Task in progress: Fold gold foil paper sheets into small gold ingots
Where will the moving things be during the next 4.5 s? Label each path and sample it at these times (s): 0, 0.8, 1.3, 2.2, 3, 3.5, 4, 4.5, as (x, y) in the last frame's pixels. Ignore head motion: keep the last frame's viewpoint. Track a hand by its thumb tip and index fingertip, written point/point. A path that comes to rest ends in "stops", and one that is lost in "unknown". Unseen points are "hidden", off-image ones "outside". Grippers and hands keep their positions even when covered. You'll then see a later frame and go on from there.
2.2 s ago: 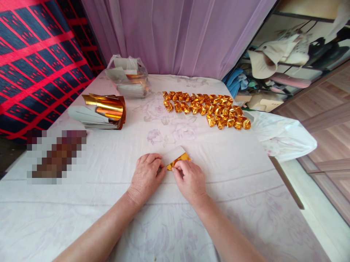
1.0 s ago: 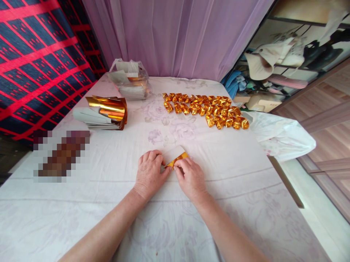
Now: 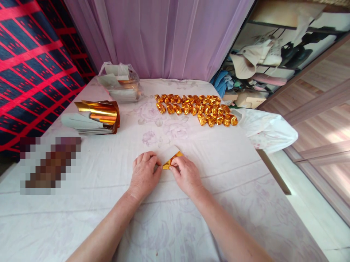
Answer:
folded gold foil sheet: (170, 158) (170, 158) (170, 158) (170, 161) (164, 161) stops
left hand: (159, 166)/(160, 166) (161, 166)/(158, 165) (160, 165)/(158, 164) (166, 173)/(165, 165) (155, 170)/(163, 164) (158, 177)/(163, 169) (162, 181)/(166, 171) (161, 181)/(169, 169)
right hand: (172, 165)/(172, 167) (175, 165)/(172, 169) (181, 163)/(176, 164) (184, 165)/(179, 161) (174, 168)/(168, 165) (172, 173)/(169, 175) (174, 172)/(171, 173) (174, 169)/(174, 172)

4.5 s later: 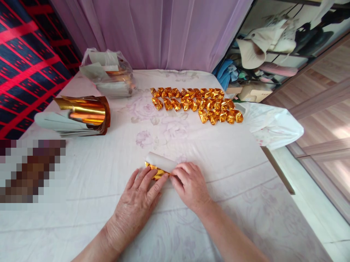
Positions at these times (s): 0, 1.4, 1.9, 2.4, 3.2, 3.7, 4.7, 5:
left hand: (156, 189)/(166, 175) (159, 188)/(165, 174) (161, 189)/(166, 175) (160, 188)/(165, 174) (157, 188)/(163, 174) (153, 187)/(159, 176) stops
right hand: (172, 174)/(171, 177) (173, 173)/(173, 176) (173, 174)/(173, 176) (172, 173)/(171, 171) (169, 170)/(170, 168) stops

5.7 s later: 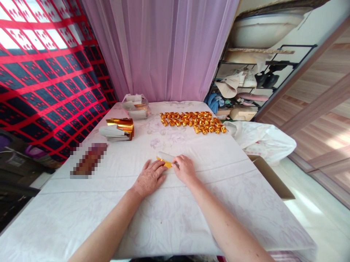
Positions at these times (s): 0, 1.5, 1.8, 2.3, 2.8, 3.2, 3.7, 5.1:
left hand: (163, 175)/(167, 169) (163, 177)/(166, 170) (162, 174)/(166, 170) (162, 173)/(166, 168) (157, 166)/(162, 161) (160, 169)/(161, 164) (162, 169)/(161, 166) (161, 168)/(160, 169)
right hand: (173, 164)/(172, 163) (174, 173)/(169, 168) (175, 173)/(171, 167) (171, 172)/(170, 165) (171, 171)/(170, 166) (171, 173)/(170, 166) (170, 171)/(170, 167) (172, 166)/(172, 168)

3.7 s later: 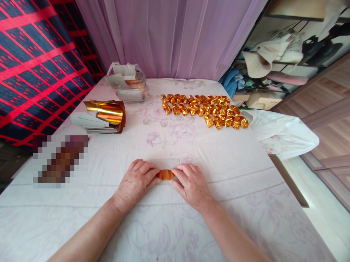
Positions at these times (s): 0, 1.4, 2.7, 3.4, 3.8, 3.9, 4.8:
left hand: (160, 178)/(159, 172) (159, 175)/(158, 175) (157, 174)/(154, 178) (157, 176)/(153, 179) (156, 175)/(162, 171) stops
right hand: (171, 179)/(171, 172) (174, 173)/(174, 175) (175, 169)/(180, 174) (176, 168)/(180, 172) (180, 169)/(179, 171) (181, 168)/(179, 170) (180, 182)/(177, 168)

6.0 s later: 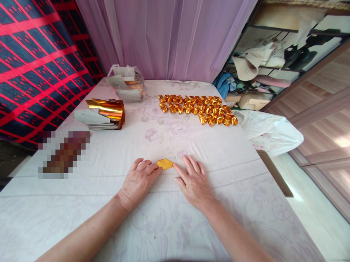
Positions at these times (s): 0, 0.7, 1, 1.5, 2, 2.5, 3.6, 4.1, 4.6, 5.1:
left hand: (152, 173)/(163, 170) (142, 175)/(150, 175) (156, 171)/(149, 169) (157, 166)/(159, 166) (156, 159)/(163, 161) (158, 173)/(165, 168) (158, 184)/(161, 174) (158, 185)/(162, 176) stops
right hand: (176, 177)/(173, 164) (177, 176)/(173, 165) (177, 175)/(174, 165) (186, 175)/(178, 169) (189, 171)/(177, 164) (179, 173)/(170, 170) (168, 175)/(165, 176) (169, 170)/(168, 171) stops

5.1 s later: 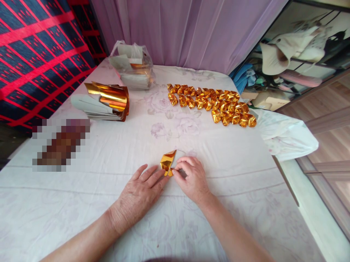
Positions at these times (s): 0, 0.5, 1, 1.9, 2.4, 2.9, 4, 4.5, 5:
folded gold foil sheet: (171, 162) (171, 162) (171, 162) (171, 163) (171, 163) (173, 161) (176, 155) (172, 156) (172, 155)
left hand: (162, 188)/(169, 178) (162, 188)/(169, 179) (162, 187)/(169, 178) (161, 185)/(168, 179) (159, 184)/(165, 181) (166, 183)/(169, 173) (167, 164)/(167, 157) (168, 178)/(171, 168) (169, 183)/(177, 168)
right hand: (176, 169)/(175, 172) (176, 169)/(175, 170) (172, 171)/(174, 169) (178, 169)/(179, 166) (178, 169)/(179, 167) (190, 164)/(185, 157) (189, 166)/(181, 164) (184, 169)/(179, 169) (184, 164)/(182, 167)

